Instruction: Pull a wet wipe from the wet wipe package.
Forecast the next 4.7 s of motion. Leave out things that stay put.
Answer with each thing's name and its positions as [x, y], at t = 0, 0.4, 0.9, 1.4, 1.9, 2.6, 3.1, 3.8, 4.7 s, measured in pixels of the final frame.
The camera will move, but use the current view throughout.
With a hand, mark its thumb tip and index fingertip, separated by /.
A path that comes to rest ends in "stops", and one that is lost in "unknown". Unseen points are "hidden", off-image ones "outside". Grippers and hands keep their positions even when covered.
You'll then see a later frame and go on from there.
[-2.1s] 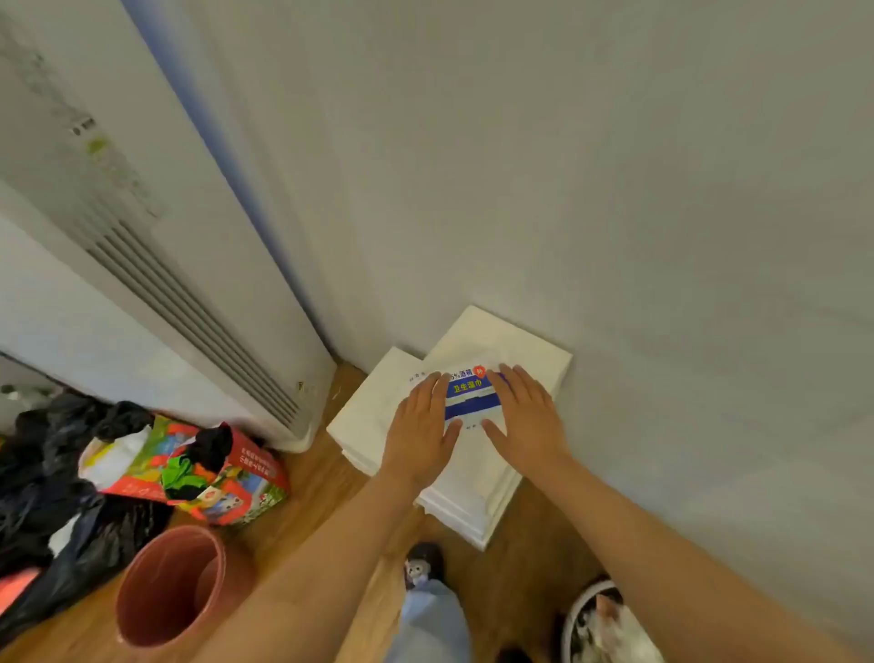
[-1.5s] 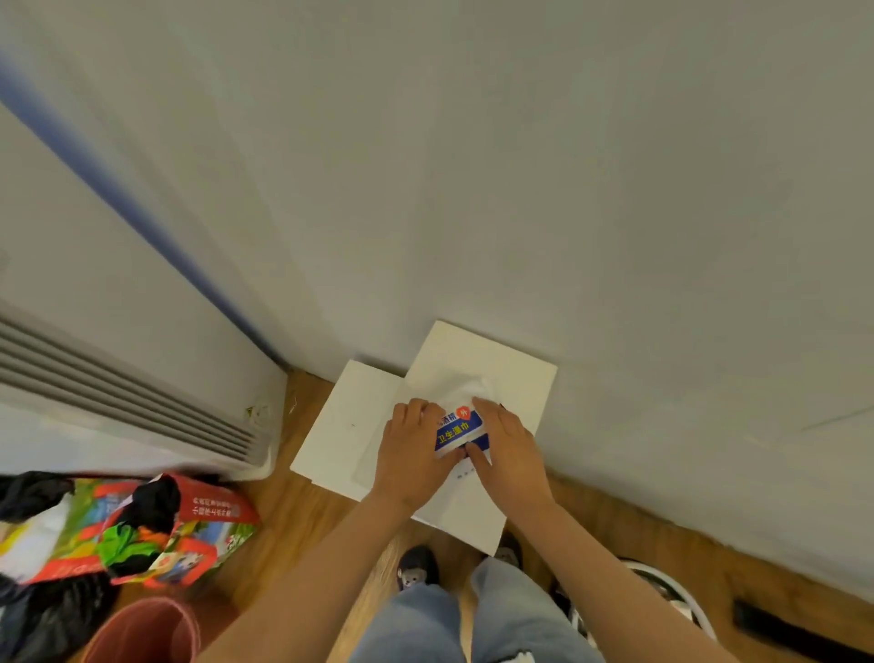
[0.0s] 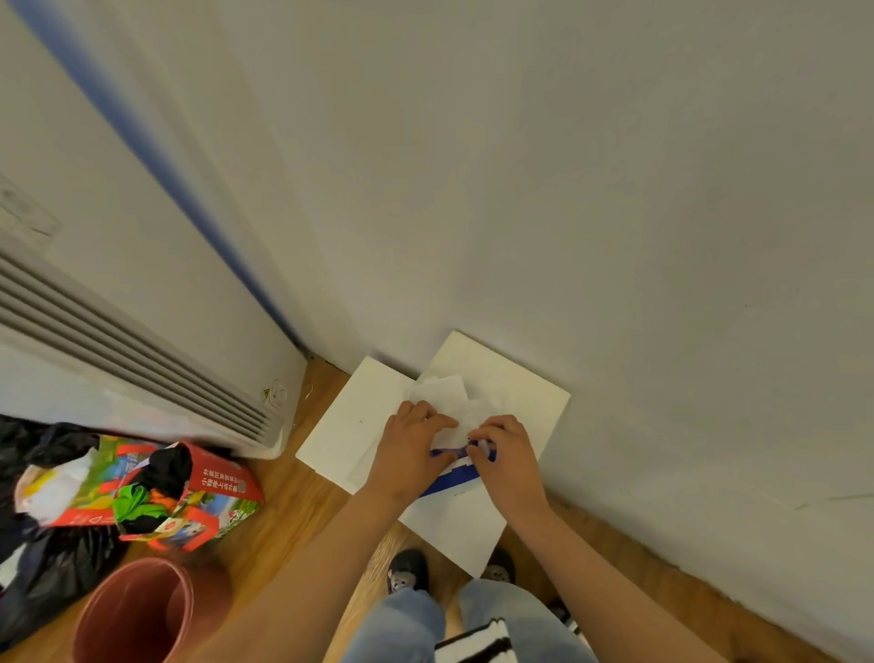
blue and white wet wipe package: [459, 450] [463, 450] [461, 451] [461, 452] [464, 451] [441, 452] [439, 451] [436, 450] [455, 442]
white wet wipe: hidden hidden hidden hidden hidden hidden hidden [433, 458] [518, 433]
left hand: [462, 440]/[457, 415] [467, 437]/[467, 417] [456, 435]/[464, 422] [469, 439]/[462, 425] [467, 427]/[456, 429] [396, 429]/[412, 435] [401, 433]/[410, 436] [404, 436]/[416, 443] [429, 427]/[430, 424]
right hand: [472, 436]/[473, 433] [480, 439]/[477, 433] [476, 445]/[471, 434] [480, 440]/[467, 436] [484, 440]/[469, 437] [453, 435]/[460, 425] [434, 449]/[441, 433] [438, 445]/[448, 437] [518, 375]/[507, 384]

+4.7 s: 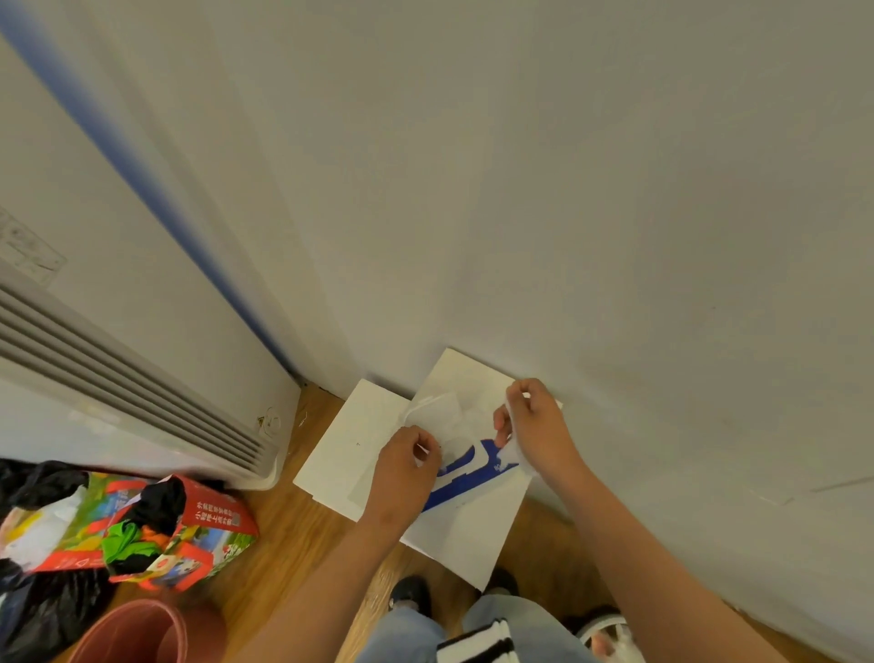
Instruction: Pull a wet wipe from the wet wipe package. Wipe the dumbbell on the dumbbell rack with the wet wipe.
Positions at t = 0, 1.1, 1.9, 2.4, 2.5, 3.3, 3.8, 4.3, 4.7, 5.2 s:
white wet wipe: [515, 440] [511, 483] [510, 424] [449, 394] [456, 383] [470, 371] [454, 358] [484, 371] [474, 360] [549, 378]
left hand: [429, 440]/[429, 438] [447, 429]/[453, 410] [515, 420]/[501, 436] [423, 373]/[432, 391] [400, 362]/[412, 382] [440, 334]/[446, 353] [455, 347]/[432, 329] [469, 345]/[479, 344] [480, 322]/[479, 317] [557, 391]/[534, 373]
right hand: [512, 385]/[502, 394] [499, 421]/[493, 431] [525, 376]/[519, 384] [468, 378]/[464, 390] [477, 367]/[474, 384] [484, 347]/[486, 365] [487, 340]/[487, 337] [511, 330]/[518, 313] [494, 357]/[484, 332] [599, 433]/[614, 414]

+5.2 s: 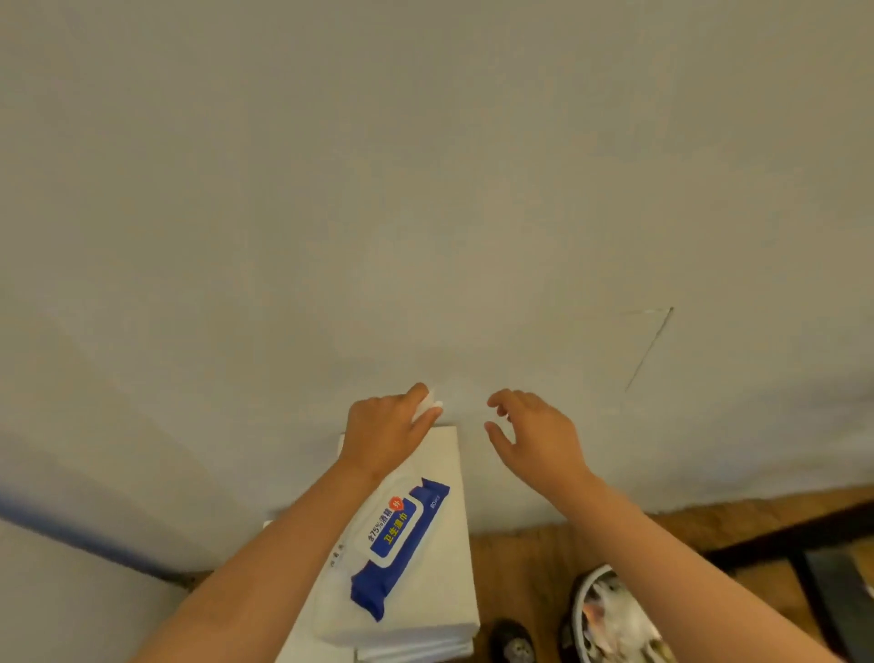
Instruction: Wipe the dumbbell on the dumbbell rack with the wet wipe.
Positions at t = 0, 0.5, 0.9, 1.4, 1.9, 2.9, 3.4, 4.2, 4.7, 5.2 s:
white wet wipe: [432, 402] [678, 482] outside outside outside outside outside outside outside outside
left hand: [442, 408]/[420, 406] [692, 487]/[653, 482] outside outside outside outside outside outside outside outside
right hand: [484, 420]/[487, 402] [784, 524]/[782, 501] outside outside outside outside outside outside outside outside

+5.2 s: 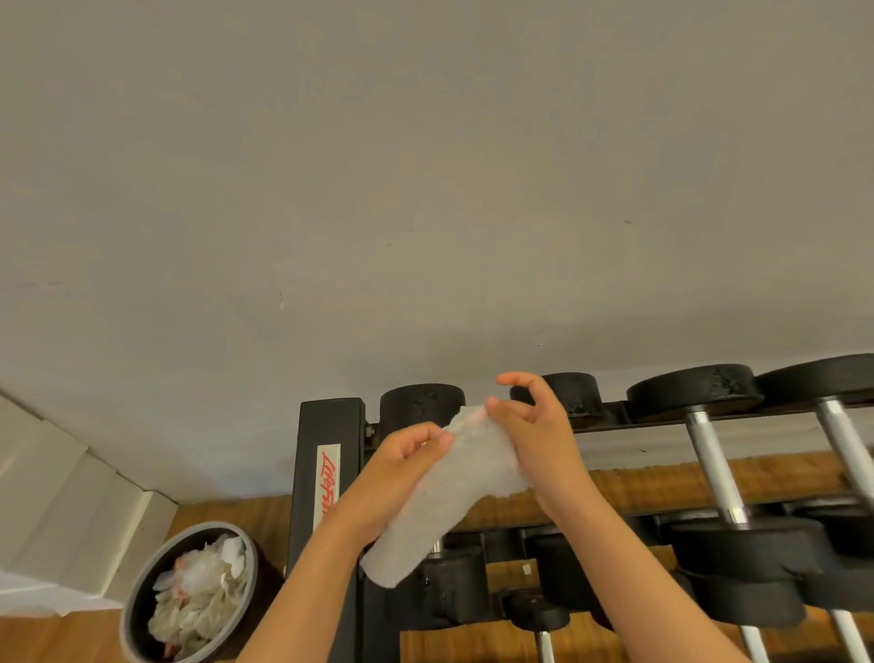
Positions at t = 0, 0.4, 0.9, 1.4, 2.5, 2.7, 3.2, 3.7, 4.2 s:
white wet wipe: [448, 485] [428, 458] [441, 457] [438, 463] [427, 433] [417, 425] [412, 448] [418, 442] [420, 413]
left hand: [453, 436]/[456, 459] [417, 408]/[433, 398] [414, 461]/[417, 421] [382, 431]/[394, 451] [434, 449]/[404, 390] [427, 436]/[404, 402] [397, 430]/[379, 415] [398, 424]/[388, 401] [400, 410]/[389, 400]
right hand: [490, 399]/[495, 377] [498, 411]/[438, 427] [467, 447]/[456, 416] [483, 439]/[459, 450] [440, 426]/[456, 387] [434, 428]/[440, 394] [422, 451]/[424, 447] [420, 438]/[424, 438] [425, 403]/[435, 374]

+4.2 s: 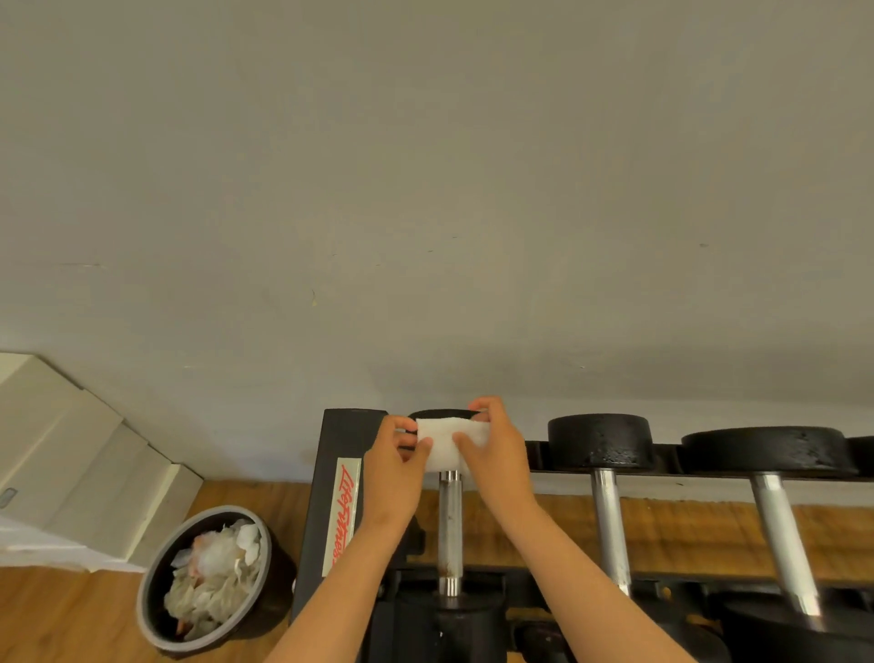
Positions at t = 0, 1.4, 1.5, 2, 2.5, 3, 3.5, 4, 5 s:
white wet wipe: [449, 443] [467, 442] [468, 449] [458, 443] [467, 445] [463, 460] [466, 449] [458, 444] [464, 440]
left hand: [427, 437]/[417, 424] [442, 424]/[441, 402] [442, 424]/[440, 399] [440, 544]/[412, 504] [441, 549]/[417, 527] [442, 551]/[424, 527] [444, 553]/[422, 531] [444, 554]/[429, 539] [446, 554]/[435, 544]
right hand: [456, 432]/[470, 401] [447, 473]/[467, 416] [445, 486]/[468, 426] [461, 456]/[465, 413] [456, 468]/[464, 417] [450, 481]/[470, 436] [435, 477]/[462, 425] [451, 469]/[469, 428] [469, 459]/[463, 428]

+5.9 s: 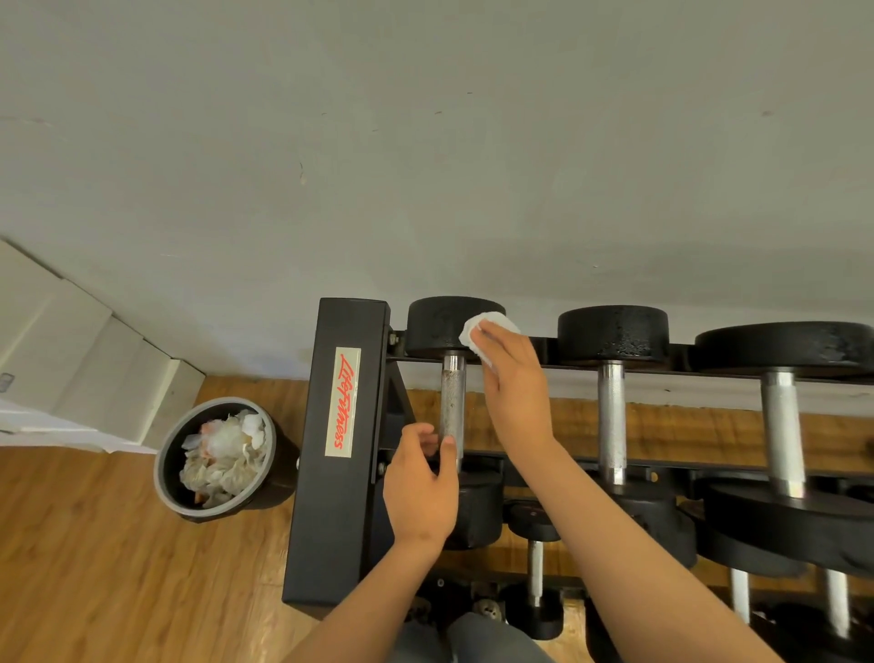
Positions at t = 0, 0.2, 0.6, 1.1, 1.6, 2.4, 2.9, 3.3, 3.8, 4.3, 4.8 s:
white wet wipe: [485, 332] [471, 315] [477, 327] [484, 321] [498, 313] [512, 326] [514, 325] [514, 340] [514, 342] [505, 364] [504, 359]
left hand: [450, 436]/[437, 427] [447, 437]/[436, 427] [448, 436]/[439, 428] [449, 437]/[443, 431] [447, 439]/[448, 439] stops
right hand: [487, 373]/[479, 334] [482, 341]/[476, 307] [481, 336]/[476, 318] [485, 327]/[485, 313] [495, 315]/[491, 308] [505, 327]/[503, 326] [508, 322]/[505, 323] [509, 334]/[505, 337] [511, 337]/[505, 332] [508, 350]/[499, 343] [506, 343]/[497, 334]

